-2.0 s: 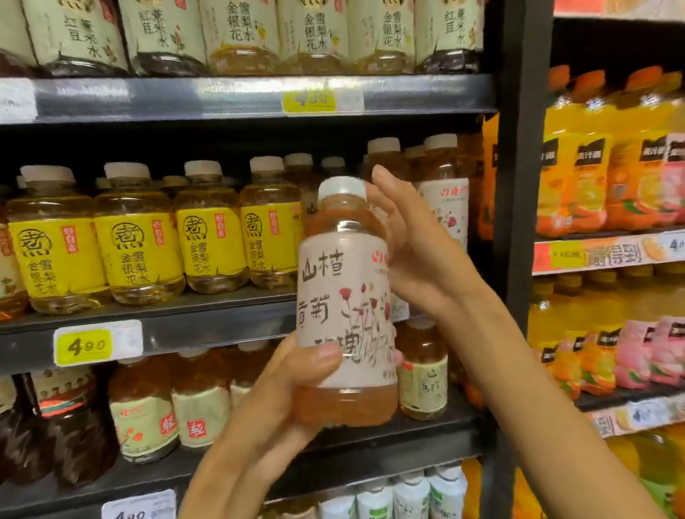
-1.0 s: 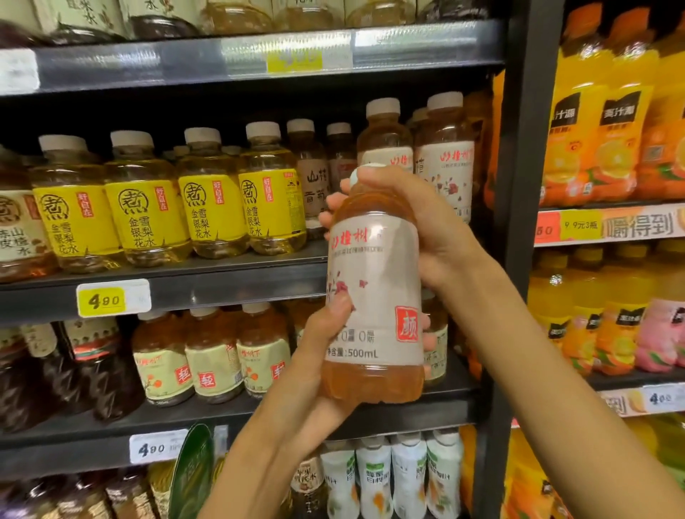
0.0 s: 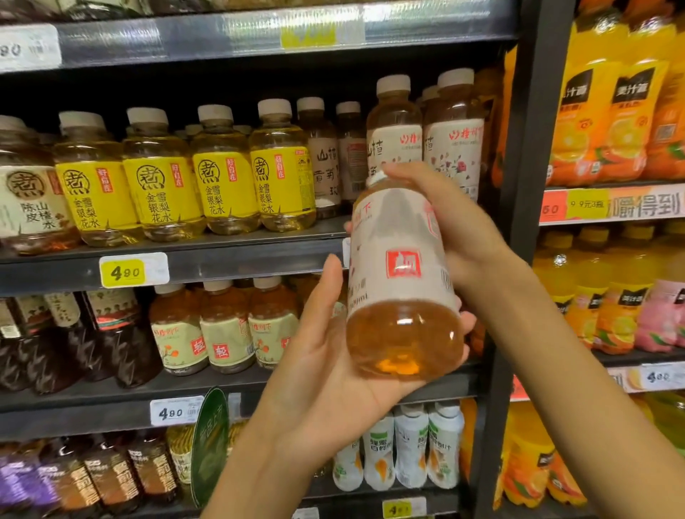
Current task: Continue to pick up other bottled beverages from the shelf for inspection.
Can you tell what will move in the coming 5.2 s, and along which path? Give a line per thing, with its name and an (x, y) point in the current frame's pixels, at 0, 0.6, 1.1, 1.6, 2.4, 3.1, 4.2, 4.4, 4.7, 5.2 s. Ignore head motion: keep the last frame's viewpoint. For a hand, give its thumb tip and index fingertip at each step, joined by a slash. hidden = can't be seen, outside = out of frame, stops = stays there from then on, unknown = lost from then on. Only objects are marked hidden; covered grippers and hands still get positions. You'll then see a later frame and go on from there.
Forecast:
white floral-label tea bottle: (398, 273) (382, 256) (362, 274) (395, 296) (401, 305) (391, 294) (371, 294) (345, 266) (348, 221) (343, 148)
left hand: (371, 265)/(447, 278) (426, 332)/(379, 262) (388, 296)/(350, 245) (427, 387)/(414, 314) (425, 414)/(437, 337) (391, 334)/(418, 294) (402, 401)/(386, 314) (392, 357)/(356, 282) (393, 302)/(342, 234) (374, 219)/(323, 165)
right hand: (378, 170)/(386, 183) (362, 181)/(379, 123) (344, 314)/(347, 223) (402, 214)/(353, 198) (401, 168)/(363, 198) (387, 190)/(357, 204) (380, 203)/(353, 182) (328, 287)/(346, 193) (329, 222)/(353, 153) (318, 135)/(359, 80)

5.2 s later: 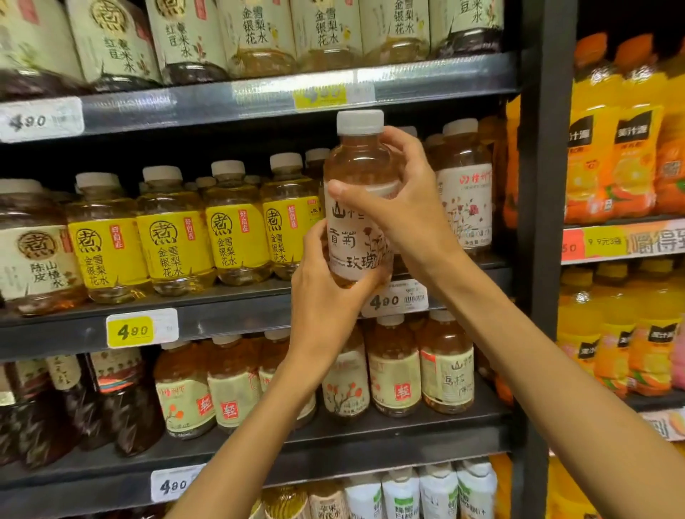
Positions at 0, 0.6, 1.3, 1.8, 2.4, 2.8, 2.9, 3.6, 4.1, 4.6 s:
white floral-label tea bottle: (405, 190) (405, 190) (405, 190) (402, 199) (399, 300) (400, 314) (398, 321) (422, 343) (431, 357) (442, 373)
left hand: (392, 267)/(337, 215) (369, 253)/(320, 204) (371, 260)/(343, 220) (430, 268)/(370, 218) (429, 427)/(421, 327) (441, 414)/(408, 332) (436, 408)/(414, 340) (443, 393)/(443, 360) unknown
right hand: (334, 188)/(372, 134) (344, 192)/(366, 153) (389, 157)/(431, 160) (372, 172)/(408, 119) (410, 179)/(363, 202) (390, 198)/(379, 190) (384, 205)/(370, 200) (400, 215)/(382, 229) unknown

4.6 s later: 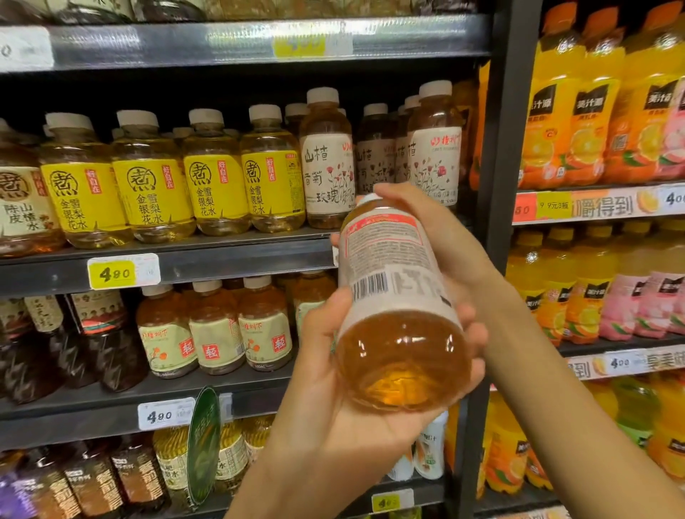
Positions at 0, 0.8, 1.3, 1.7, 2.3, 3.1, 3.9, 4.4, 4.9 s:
white floral-label tea bottle: (394, 300) (372, 269) (370, 264) (382, 268) (368, 266) (390, 245) (396, 153) (392, 148) (378, 152)
left hand: (398, 293)/(445, 308) (403, 349)/(369, 277) (406, 314)/(355, 259) (414, 374)/(390, 282) (396, 337)/(386, 297) (380, 299)/(375, 273) (424, 214)/(385, 190) (400, 206)/(359, 168) (383, 209)/(360, 170)
right hand: (365, 190)/(352, 209) (368, 257)/(348, 208) (353, 282)/(352, 220) (386, 207)/(327, 198) (386, 176)/(353, 189) (399, 173)/(377, 168) (384, 110)/(410, 66) (369, 129)/(412, 90) (378, 140)/(391, 113)

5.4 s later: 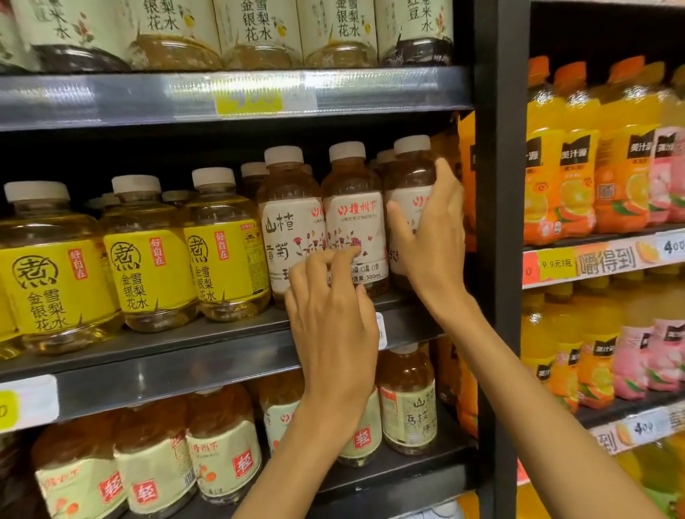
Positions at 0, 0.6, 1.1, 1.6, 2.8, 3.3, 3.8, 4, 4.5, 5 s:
white floral-label tea bottle: (416, 214) (407, 259) (436, 433) (445, 454) (436, 458) (413, 488) (416, 505) (398, 476) (387, 447) (373, 440)
left hand: (355, 290)/(349, 248) (448, 367)/(388, 275) outside/(450, 442) (463, 495)/(455, 402) (370, 461)/(419, 390) (344, 420)/(474, 420) (405, 475)/(520, 479) (359, 461)/(410, 395) outside/(372, 387) (394, 463)/(335, 358)
right hand: (391, 201)/(438, 159) (398, 234)/(433, 168) (396, 238)/(331, 239) (404, 201)/(355, 237) (369, 209)/(354, 233) (365, 235)/(325, 256) (353, 276)/(349, 293) (361, 239)/(353, 247) (363, 231)/(336, 195) (354, 411)/(352, 324)

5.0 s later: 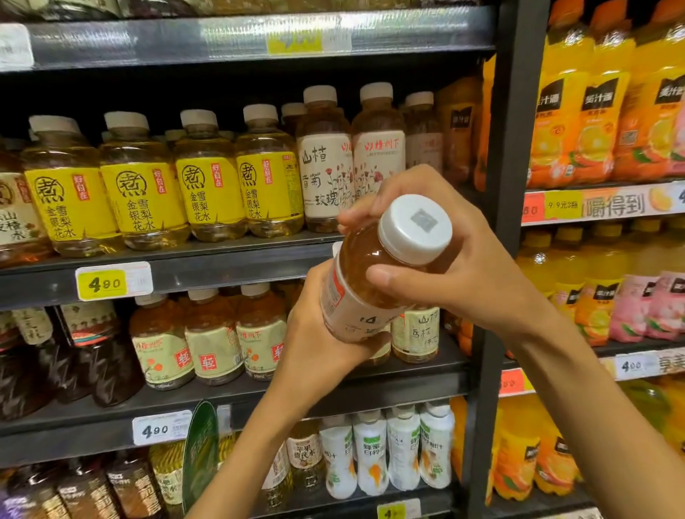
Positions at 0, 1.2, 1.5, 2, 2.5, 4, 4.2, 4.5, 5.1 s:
white floral-label tea bottle: (375, 273) (376, 293) (389, 284) (386, 286) (383, 288) hidden (383, 278) (386, 258) (352, 281)
left hand: (394, 336)/(355, 255) (380, 344)/(401, 316) (379, 349)/(405, 321) unknown
right hand: (364, 265)/(367, 208) (386, 169)/(343, 182) (393, 153)/(352, 171) unknown

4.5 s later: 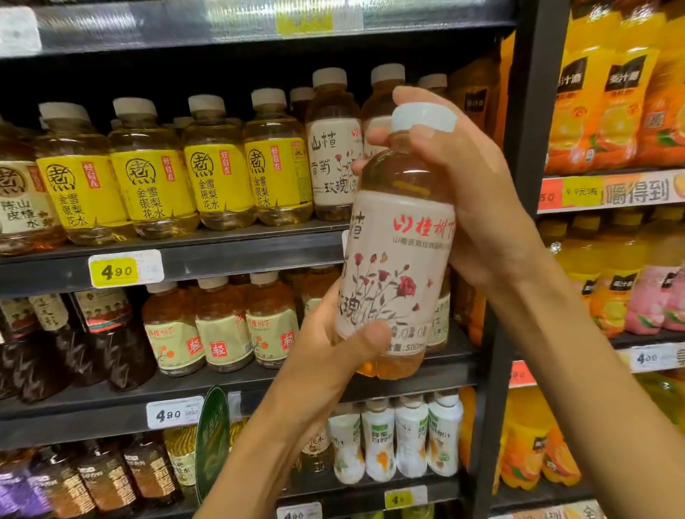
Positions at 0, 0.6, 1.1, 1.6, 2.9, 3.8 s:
white floral-label tea bottle: (398, 244) (363, 269) (391, 238) (447, 156) (445, 139) (448, 138)
left hand: (395, 330)/(395, 275) (400, 322)/(355, 257) (406, 319)/(375, 247) (464, 215)/(424, 174) (397, 132)/(384, 91) (404, 120)/(369, 118)
right hand: (408, 134)/(391, 97) (338, 285)/(334, 189) (395, 188)/(406, 115) (426, 117)/(472, 65) (430, 116)/(466, 91) (437, 154)/(481, 104)

